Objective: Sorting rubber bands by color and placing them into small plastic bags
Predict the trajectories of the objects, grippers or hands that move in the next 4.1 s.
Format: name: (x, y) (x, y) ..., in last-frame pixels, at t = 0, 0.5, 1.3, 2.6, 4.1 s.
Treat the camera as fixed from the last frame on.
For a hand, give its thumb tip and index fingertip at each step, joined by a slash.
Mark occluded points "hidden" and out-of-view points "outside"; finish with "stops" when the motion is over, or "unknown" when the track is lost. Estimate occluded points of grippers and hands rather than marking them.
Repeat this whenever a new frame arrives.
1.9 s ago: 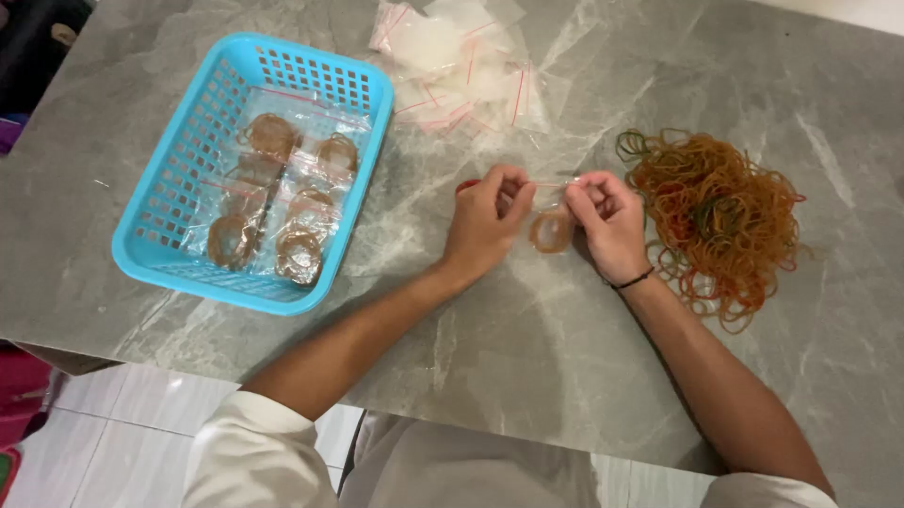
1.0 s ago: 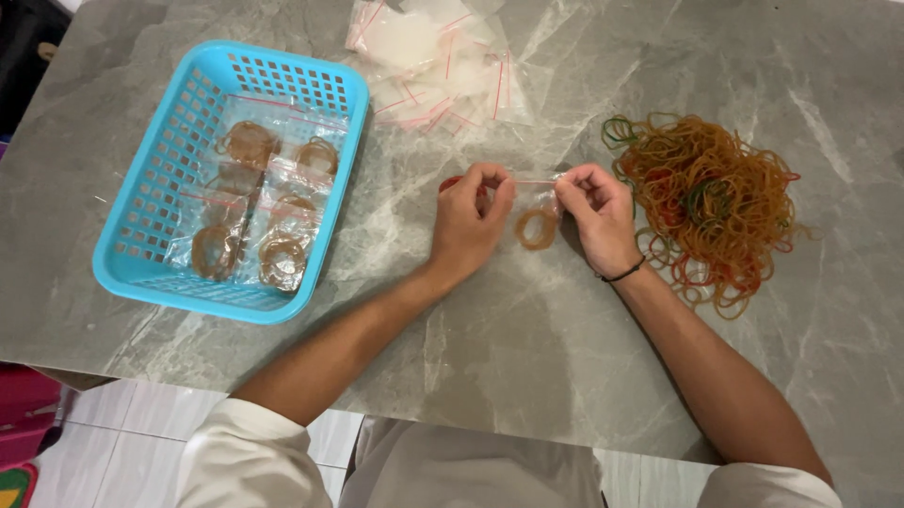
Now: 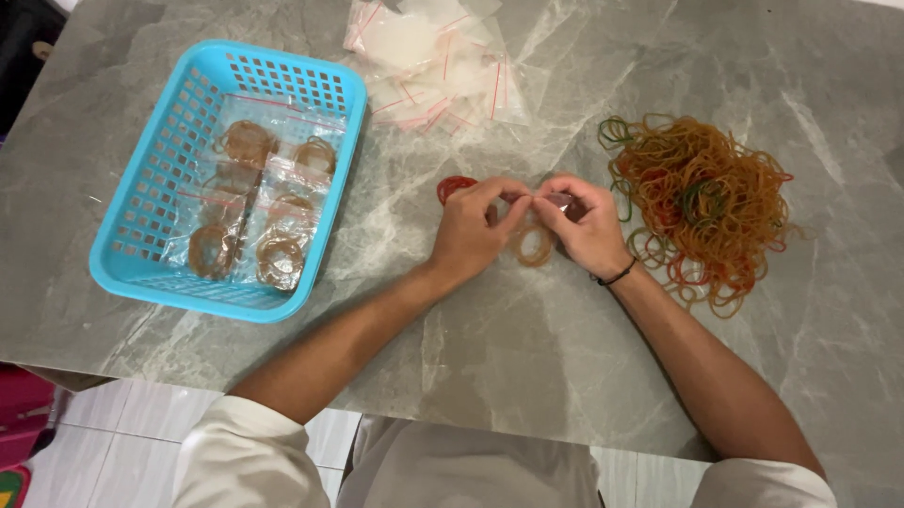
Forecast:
clear zip bag of tan rubber bands: (533, 234) (529, 221) (554, 193) (311, 149) (311, 149)
left hand: (526, 200)/(528, 198) (521, 186)/(524, 185) (533, 189)/(537, 182) (447, 204)/(463, 197) (522, 135)/(511, 136)
right hand: (533, 201)/(537, 195) (548, 189)/(549, 186) (580, 166)/(577, 175) (567, 177)/(561, 183) (542, 179)/(537, 169)

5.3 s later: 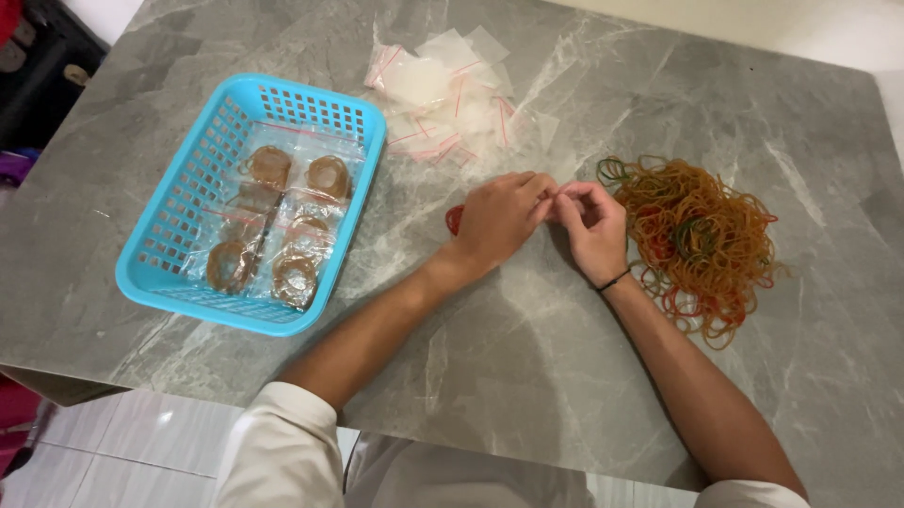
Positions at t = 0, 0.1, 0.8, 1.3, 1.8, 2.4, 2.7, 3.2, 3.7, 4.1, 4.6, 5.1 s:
small clear zip bag: (551, 199) (552, 200) (566, 195) (566, 193) (572, 194) (576, 188) (566, 191) (551, 191) (540, 189) (543, 185) (562, 207) (563, 209)
left hand: (550, 204)/(547, 200) (550, 200)/(544, 197) (556, 204)/(551, 194) (549, 201)/(546, 198) (555, 207)/(556, 200) (566, 194)/(564, 188) (560, 205)/(557, 198) (531, 154)/(523, 134) (523, 150)/(516, 140) (523, 157)/(519, 161) (543, 233)/(583, 176) (551, 237)/(577, 188)
right hand: (559, 195)/(559, 193) (560, 197)/(558, 195) (560, 198)/(559, 194) (560, 195)/(560, 193) (569, 200)/(572, 190) (579, 189)/(588, 176) (586, 186)/(594, 173) (577, 184)/(594, 167) (564, 194)/(564, 190) (567, 192)/(568, 186) (565, 196)/(563, 194) (563, 205)/(558, 208)

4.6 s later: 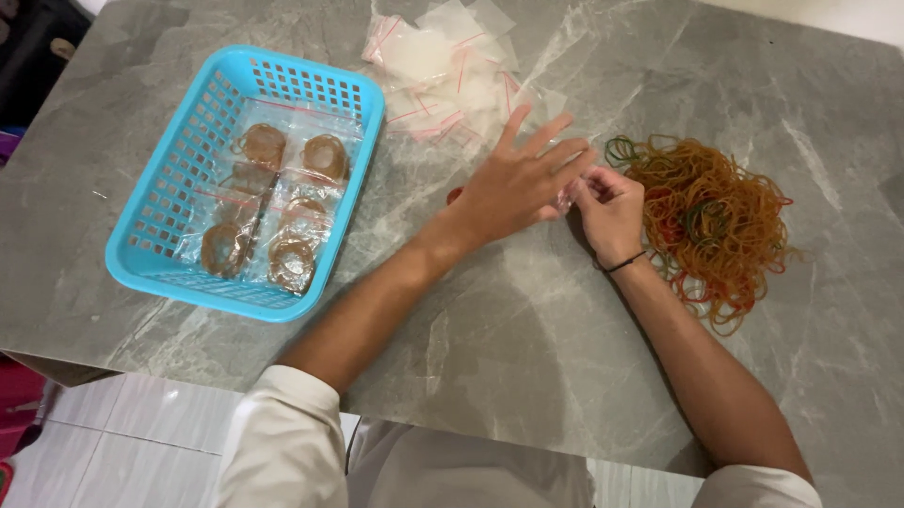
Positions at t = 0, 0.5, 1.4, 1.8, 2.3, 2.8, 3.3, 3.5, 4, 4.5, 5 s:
small clear zip bag: (568, 189) (570, 192) hidden hidden hidden (505, 210) stops
small bunch of red rubber bands: (456, 198) (456, 198) (456, 198) (501, 204) (532, 208) (550, 211) stops
single red rubber band: hidden hidden hidden hidden hidden hidden (568, 184) (572, 184) (572, 198) (564, 195) (547, 193)
left hand: (548, 216)/(592, 157) (556, 220)/(585, 169) (568, 206)/(589, 177) (543, 143)/(557, 92) (508, 153)/(536, 91) (514, 221)/(530, 174) (521, 229)/(523, 181) stops
right hand: (571, 178)/(569, 176) (569, 188)/(564, 191) (570, 191)/(565, 166) (567, 170)/(564, 167) (470, 201)/(468, 183) (560, 210)/(567, 201) (575, 198)/(573, 186) (582, 188)/(583, 180) (583, 216)/(581, 185) (578, 201)/(587, 191) (553, 209)/(568, 202)

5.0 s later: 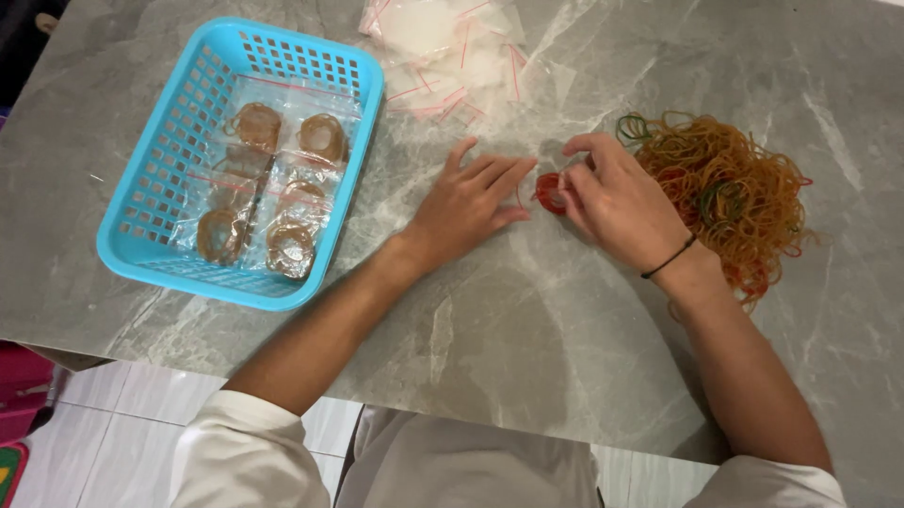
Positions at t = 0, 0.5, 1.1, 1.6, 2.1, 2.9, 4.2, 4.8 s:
single red rubber band: (557, 175) (532, 181) (535, 177) hidden hidden hidden hidden hidden
single red rubber band: hidden hidden hidden hidden hidden hidden (566, 167) (528, 183)
left hand: (533, 216)/(533, 162) (530, 216)/(532, 163) (530, 215)/(533, 162) (527, 209)/(529, 161) (542, 223)/(549, 175) (527, 199)/(528, 150) (528, 202)/(529, 153) (535, 211)/(535, 157)
right hand: (563, 192)/(578, 184) (539, 185)/(542, 183) (525, 190)/(526, 189) (538, 196)/(526, 182) (523, 212)/(511, 210) (557, 202)/(561, 197) (585, 170)/(591, 165) (547, 180)/(549, 179)

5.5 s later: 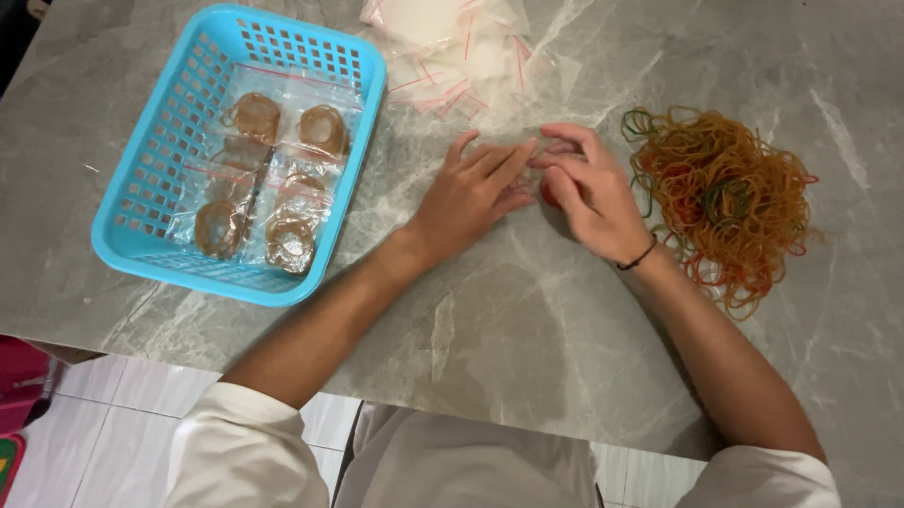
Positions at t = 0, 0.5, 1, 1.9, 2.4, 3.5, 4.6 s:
right hand: (552, 167)/(530, 162) (539, 207)/(518, 181) (559, 186)/(529, 172) (602, 145)/(605, 148) (611, 135)/(608, 147) (583, 163)/(600, 160) (531, 176)/(531, 179)

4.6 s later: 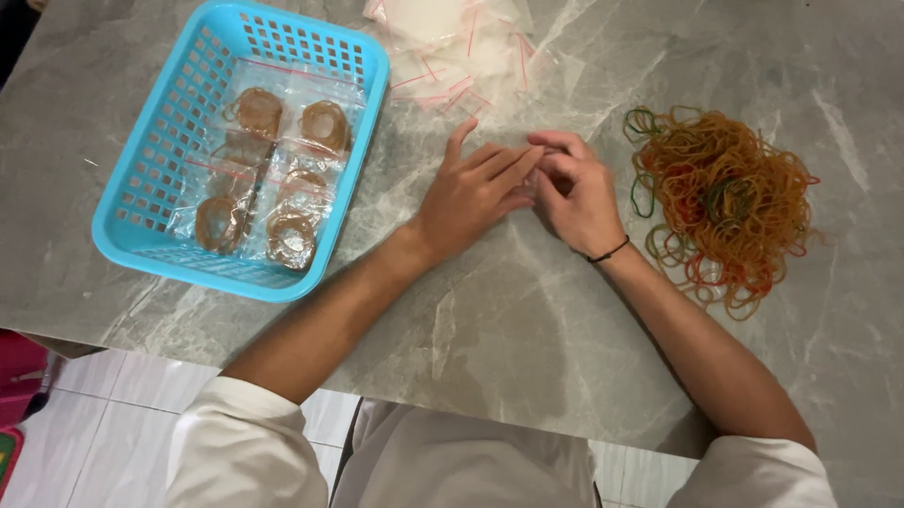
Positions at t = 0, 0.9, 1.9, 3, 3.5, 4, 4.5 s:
right hand: (533, 174)/(533, 177) (544, 168)/(524, 173) (529, 185)/(509, 199) (579, 143)/(572, 145) (571, 171)/(576, 162) (590, 144)/(594, 134) (598, 168)/(595, 153)

